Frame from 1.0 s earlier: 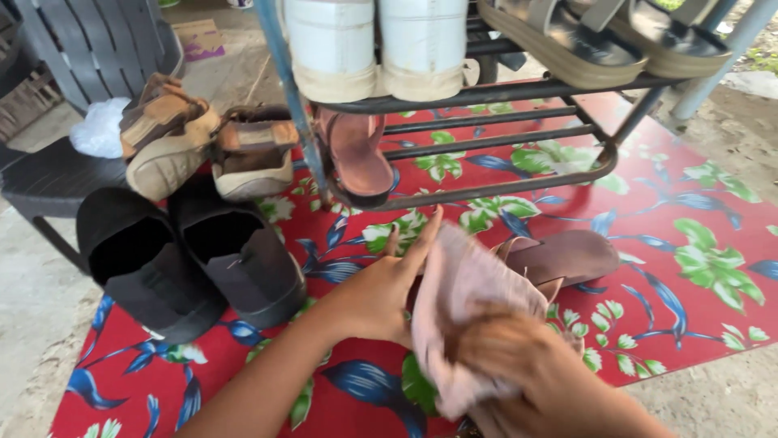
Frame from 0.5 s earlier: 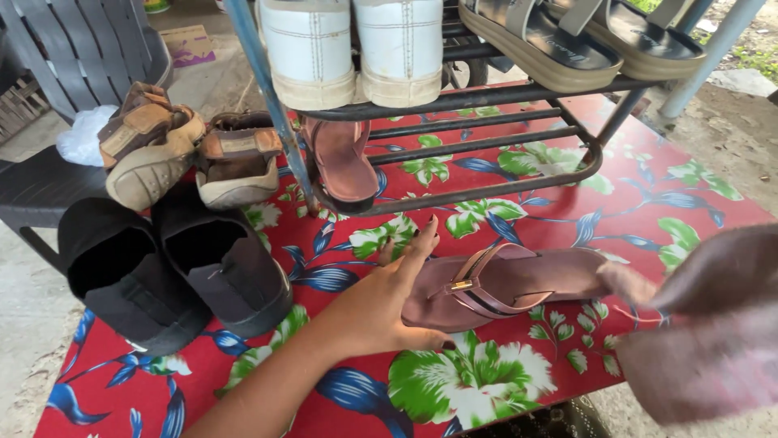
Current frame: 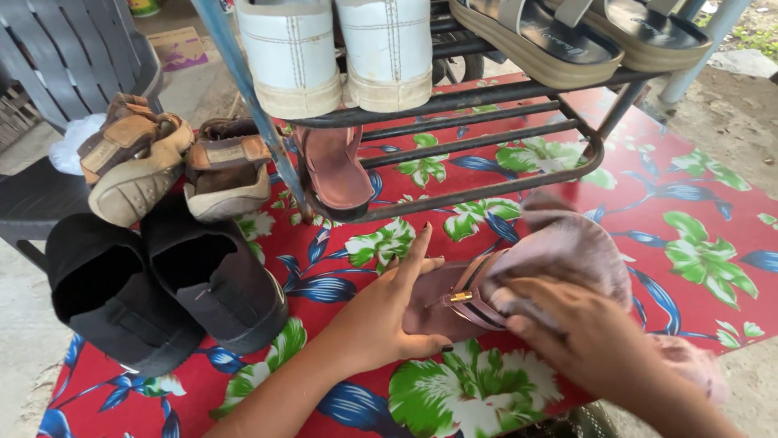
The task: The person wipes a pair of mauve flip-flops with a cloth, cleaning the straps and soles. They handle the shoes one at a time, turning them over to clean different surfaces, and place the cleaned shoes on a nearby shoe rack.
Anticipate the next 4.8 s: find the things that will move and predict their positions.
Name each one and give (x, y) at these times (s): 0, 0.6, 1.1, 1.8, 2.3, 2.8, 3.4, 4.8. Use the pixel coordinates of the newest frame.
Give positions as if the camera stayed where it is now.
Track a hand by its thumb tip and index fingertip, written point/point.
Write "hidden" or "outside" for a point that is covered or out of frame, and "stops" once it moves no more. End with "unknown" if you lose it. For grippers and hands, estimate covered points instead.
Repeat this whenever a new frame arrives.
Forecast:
mauve flip-flop: (477, 296) (509, 291) (491, 275) (503, 274) (487, 283) (497, 269) (505, 321) (455, 243)
pink cloth: (571, 262) (649, 256) (612, 283) (601, 254) (565, 252) (601, 264) (619, 276) (437, 333)
left hand: (449, 351)/(423, 223) (428, 367)/(444, 237) (436, 294)/(430, 246) (448, 318)/(450, 287) (447, 316)/(453, 288) (433, 309)/(440, 290) (413, 312)/(424, 230) (411, 268)/(463, 284)
right hand: (518, 322)/(512, 283) (627, 278)/(640, 268) (610, 263)/(587, 237) (613, 256)/(612, 226) (563, 290)/(546, 250) (605, 251)/(594, 239) (615, 202)/(598, 184) (379, 414)/(361, 391)

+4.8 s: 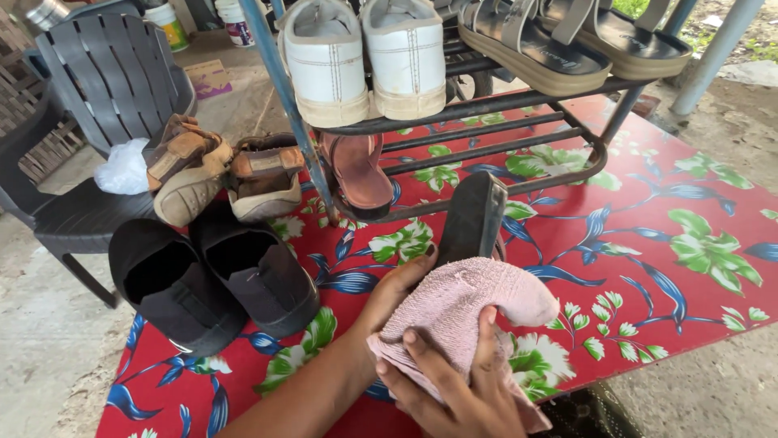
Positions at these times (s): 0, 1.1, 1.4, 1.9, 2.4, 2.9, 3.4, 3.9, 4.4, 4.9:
mauve flip-flop: (469, 231) (452, 245) (469, 268) (496, 282) (545, 245) (540, 232) (525, 232) (535, 229) (559, 240) (549, 248)
pink cloth: (456, 310) (528, 270) (748, 201) (690, 165) (636, 117) hidden hidden hidden (679, 128) (673, 224)
left hand: (430, 255)/(478, 268) (454, 283)/(456, 246) (457, 319)/(506, 287) (478, 321)/(524, 295) (504, 259)/(530, 254) (524, 265)/(535, 260) (516, 270)/(527, 269) (527, 268)/(530, 267) (519, 257)/(541, 249) (526, 263)/(532, 251)
right hand: (405, 384)/(391, 359) (509, 347)/(488, 322) (678, 221)/(665, 201) (647, 195)/(630, 175) (585, 129)/(571, 130) (550, 65)/(545, 54) (551, 63)/(550, 47) (582, 83)/(585, 60) (648, 140)/(651, 124) (666, 286)/(646, 269)

